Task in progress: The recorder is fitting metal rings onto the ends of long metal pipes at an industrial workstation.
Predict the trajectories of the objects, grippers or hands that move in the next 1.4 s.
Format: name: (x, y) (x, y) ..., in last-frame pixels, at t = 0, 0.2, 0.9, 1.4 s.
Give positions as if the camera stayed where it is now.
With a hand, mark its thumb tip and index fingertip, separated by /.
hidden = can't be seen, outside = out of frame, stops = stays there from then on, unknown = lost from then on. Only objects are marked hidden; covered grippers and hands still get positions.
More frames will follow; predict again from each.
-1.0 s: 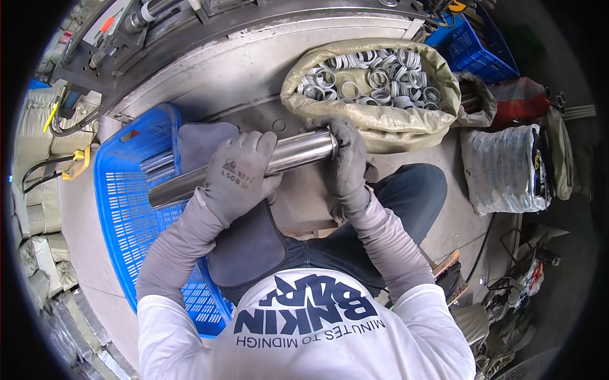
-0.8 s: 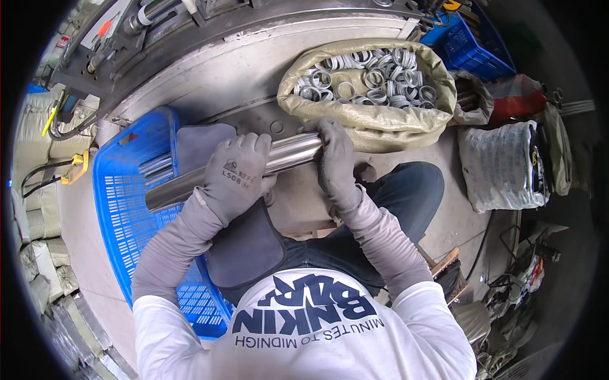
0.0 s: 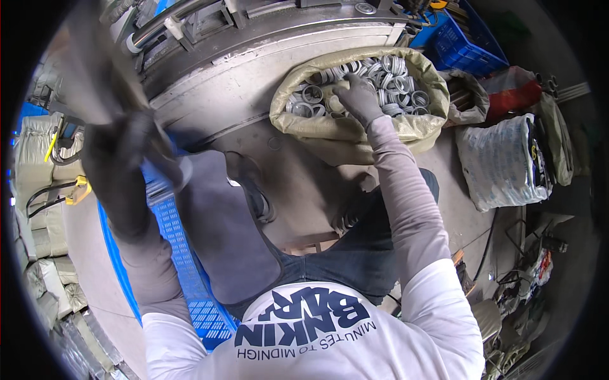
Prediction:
long shiny metal pipe: (126, 104) (239, 174) (240, 181) (240, 183)
silver threaded metal ring: (186, 171) (157, 226) stops
left hand: (160, 130)/(147, 109) (241, 187)/(233, 154) (252, 193)/(243, 158) (256, 191)/(246, 156)
right hand: (331, 85)/(344, 73) (324, 105)/(330, 92) (315, 144)/(308, 125) (326, 128)/(312, 128)

